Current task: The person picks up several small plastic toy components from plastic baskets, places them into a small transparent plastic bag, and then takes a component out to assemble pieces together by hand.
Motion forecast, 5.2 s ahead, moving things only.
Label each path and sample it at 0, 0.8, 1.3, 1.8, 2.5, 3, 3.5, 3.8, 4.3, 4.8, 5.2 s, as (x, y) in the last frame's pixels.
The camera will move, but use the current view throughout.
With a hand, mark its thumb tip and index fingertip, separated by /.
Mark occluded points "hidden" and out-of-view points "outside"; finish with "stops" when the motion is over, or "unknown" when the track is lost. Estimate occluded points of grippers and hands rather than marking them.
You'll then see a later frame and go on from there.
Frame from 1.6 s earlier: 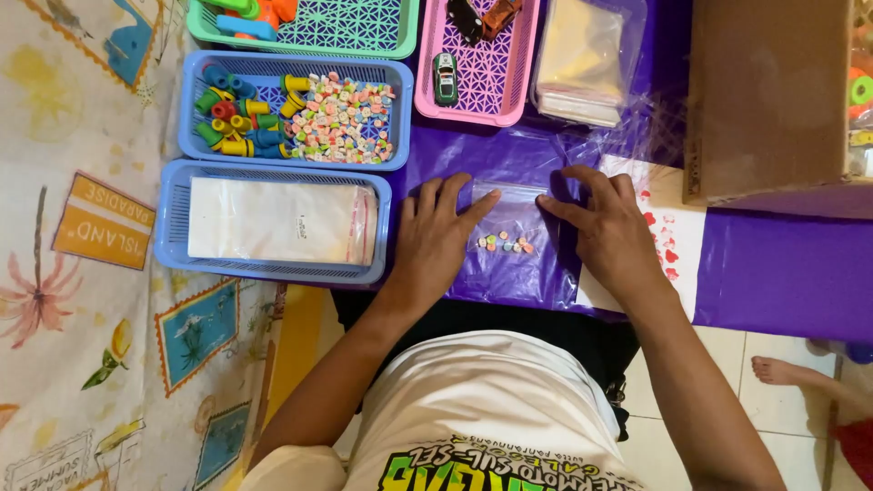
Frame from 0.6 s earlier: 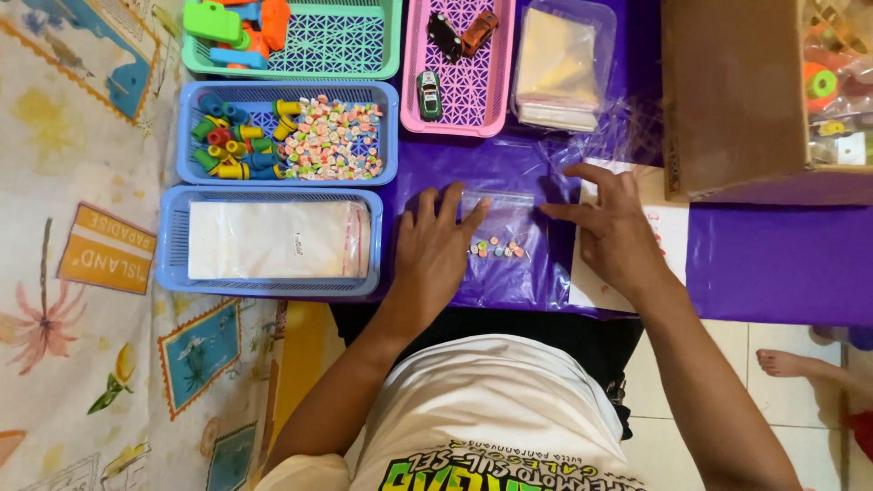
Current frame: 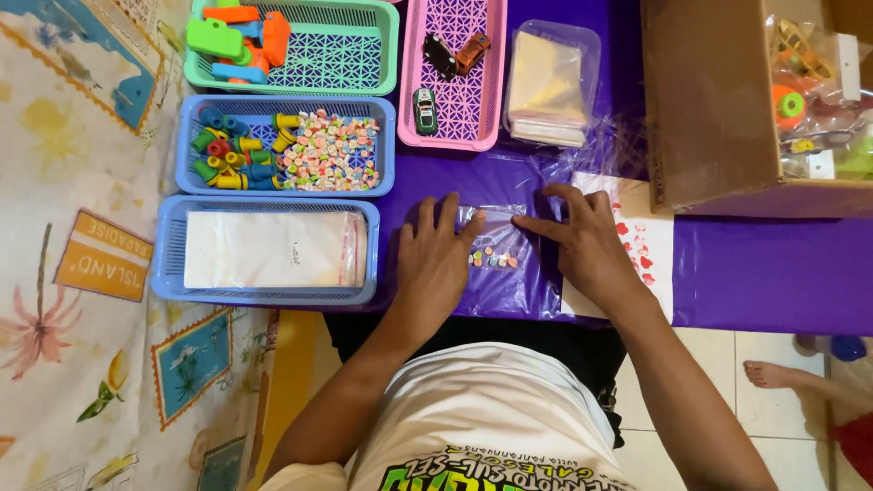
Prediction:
small clear bag of colorful beads: (492, 239) (487, 242) (486, 240) (483, 228) (480, 236) (474, 239) (483, 222) (481, 207) stops
left hand: (458, 249)/(481, 220) (450, 245)/(472, 214) (447, 249)/(471, 210) (483, 253)/(439, 183) (454, 244)/(466, 183) (473, 275)/(455, 212) (477, 256)/(473, 201) (480, 244)/(478, 206) stops
right hand: (563, 229)/(520, 221) (527, 229)/(484, 215) (555, 218)/(516, 216) (528, 236)/(504, 220) (517, 258)/(505, 250) (510, 267)/(482, 271) (544, 243)/(506, 243) (521, 237)/(482, 234) (512, 240)/(480, 233) (532, 241)/(490, 238) (528, 241)/(491, 237)

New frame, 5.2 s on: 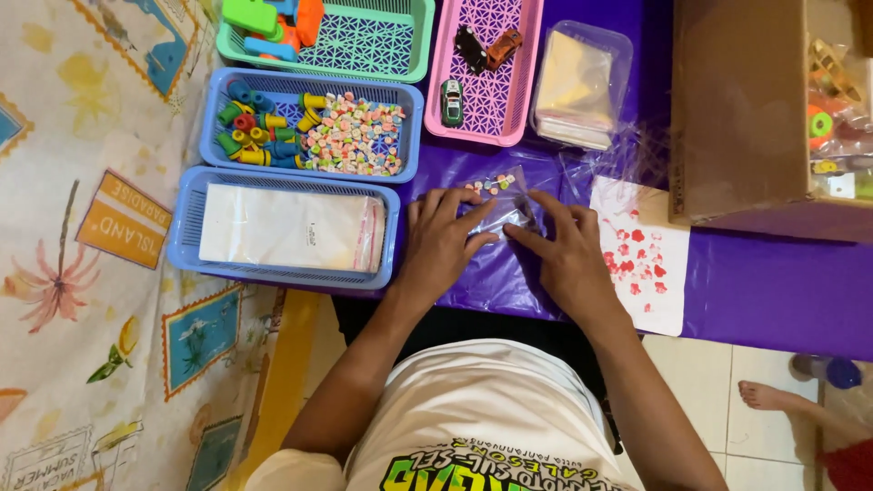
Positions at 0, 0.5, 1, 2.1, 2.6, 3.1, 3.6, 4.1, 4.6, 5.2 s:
small clear bag of colorful beads: (496, 203) (494, 202) (516, 236) (533, 253) (539, 243) (563, 241) (558, 257) (560, 252) (553, 247) (554, 242)
left hand: (496, 238)/(496, 202) (495, 235)/(503, 227) (514, 242)/(508, 238) (538, 257)/(518, 175) (538, 255)/(519, 168) (543, 242)/(494, 148) (569, 252)/(515, 129) (578, 252)/(531, 123) (526, 228)/(467, 107) (528, 225)/(472, 116)
right hand: (544, 240)/(508, 233) (527, 238)/(525, 230) (520, 254)/(530, 219) (551, 267)/(572, 204) (543, 271)/(563, 204) (568, 247)/(591, 218) (569, 253)/(596, 219) (575, 251)/(598, 227) (585, 240)/(614, 216) (572, 242)/(602, 217)

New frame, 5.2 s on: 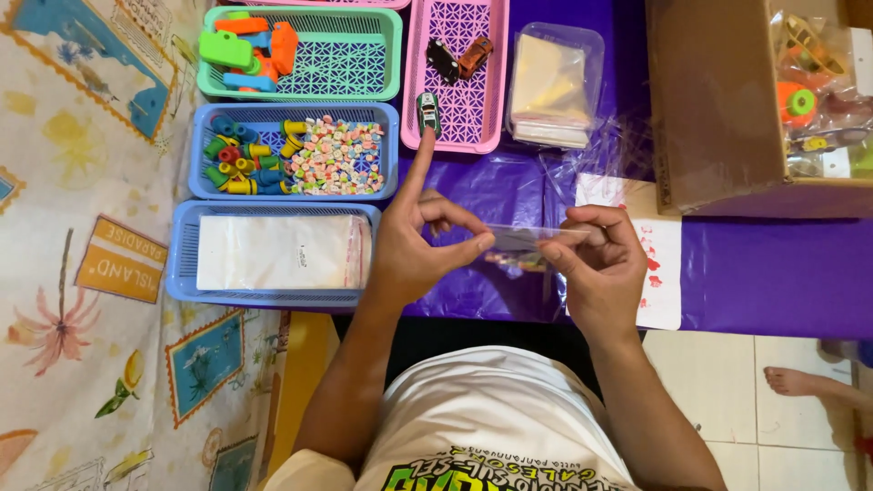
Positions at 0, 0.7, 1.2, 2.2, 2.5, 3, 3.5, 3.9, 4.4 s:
small clear bag of colorful beads: (525, 247) (518, 238) (507, 235) (528, 225) (545, 220) (748, 159) (814, 44) (790, 50) hidden
left hand: (495, 234)/(430, 132) (518, 254)/(479, 149) (496, 244)/(449, 146) (524, 260)/(515, 209) (545, 254)/(539, 221) (575, 213)/(581, 181) (587, 214)/(594, 196) (580, 223)/(588, 205) (524, 212)/(528, 178)
right hand: (545, 246)/(574, 217) (525, 245)/(550, 202) (550, 239)/(574, 181) (540, 257)/(547, 237) (553, 259)/(562, 237) (737, 197)/(763, 176) (865, 82)/outside (819, 102)/(794, 60) (706, 81)/(695, 56)

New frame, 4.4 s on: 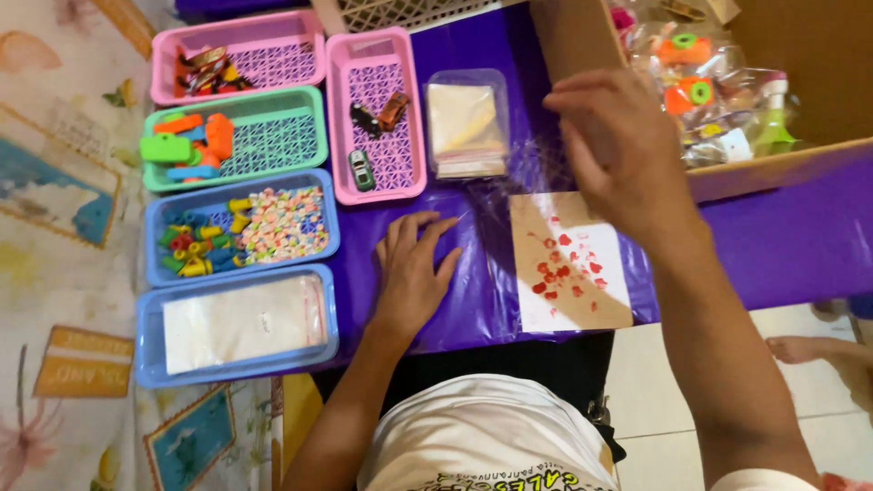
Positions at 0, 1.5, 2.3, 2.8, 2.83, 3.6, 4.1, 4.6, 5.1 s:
empty small clear plastic bag: hidden hidden (437, 222) (427, 264) (427, 265) (404, 259) (423, 263) stops
clear plastic tub of small bags: (467, 124) (478, 132) stops
left hand: (458, 252)/(455, 221) (464, 209)/(448, 152) (391, 251)/(387, 243) (410, 291)/(410, 291) (414, 294)/(410, 290) (356, 277)/(353, 261) (219, 284)/(205, 266) (198, 281)/(199, 273) (195, 280)/(193, 271)
right hand: (567, 122)/(550, 104) (488, 188)/(485, 183) (458, 227)/(454, 217) (465, 264)/(439, 264) (465, 264)/(440, 264) (376, 258)/(368, 261) (293, 292)/(281, 288) (219, 235)/(204, 239) (175, 228)/(165, 212)

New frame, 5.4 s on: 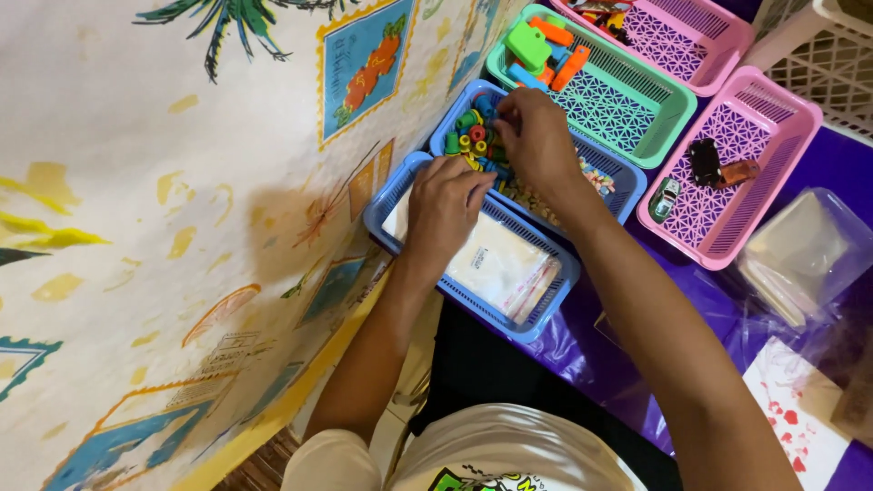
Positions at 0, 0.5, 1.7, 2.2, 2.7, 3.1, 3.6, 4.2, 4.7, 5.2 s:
yellow toy stamp with clear cap: hidden (509, 140) (531, 180) (657, 338) (675, 372) (662, 365) hidden hidden hidden hidden
red toy stamp piece with clear cap: hidden hidden (555, 171) (670, 346) (704, 393) (699, 389) (729, 425) (737, 437) (734, 429) (748, 423)
blue toy stamp body: hidden hidden hidden hidden hidden hidden (721, 420) (724, 423) (718, 415) (739, 417)
left hand: (490, 182)/(494, 176) (516, 179)/(495, 118) (544, 190)/(547, 148) (658, 353)/(677, 327) (668, 382)/(689, 365) (655, 377)/(678, 354) (712, 417)/(751, 411) (714, 414)/(751, 415) (712, 412)/(747, 408) (745, 428)/(767, 410)
right hand: (499, 121)/(503, 107) (524, 137)/(509, 136) (563, 188)/(563, 167) (659, 351)/(668, 334) (694, 402)/(705, 373) (683, 395)/(700, 375) (706, 430)/(741, 411) (753, 433)/(741, 423) (758, 430)/(739, 418) (773, 428)/(749, 405)

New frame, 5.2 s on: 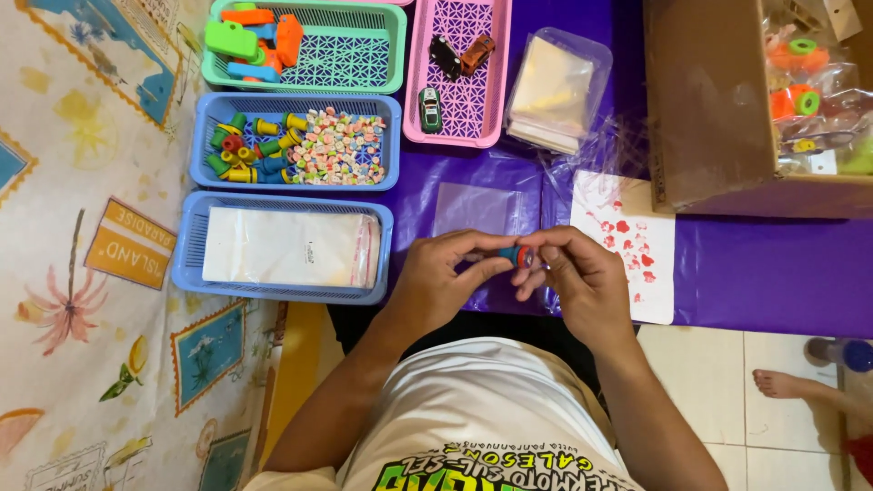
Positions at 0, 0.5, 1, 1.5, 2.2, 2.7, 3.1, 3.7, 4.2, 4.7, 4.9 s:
left hand: (509, 263)/(516, 239) (516, 260)/(522, 241) (519, 265)/(519, 240) (520, 264)/(524, 245) (520, 262)/(518, 237) (520, 255)/(517, 230) (517, 253)/(515, 231) (517, 248)/(522, 237) (524, 260)/(519, 235) (526, 269)/(522, 242) (527, 270)/(525, 242)
right hand: (545, 249)/(521, 241) (523, 256)/(528, 237) (529, 253)/(532, 240) (533, 243)/(530, 239) (529, 251)/(535, 237) (527, 247)/(533, 234) (524, 250)/(530, 236) (528, 249)/(527, 235) (533, 249)/(512, 241) (550, 245)/(516, 253) (551, 243)/(515, 255)

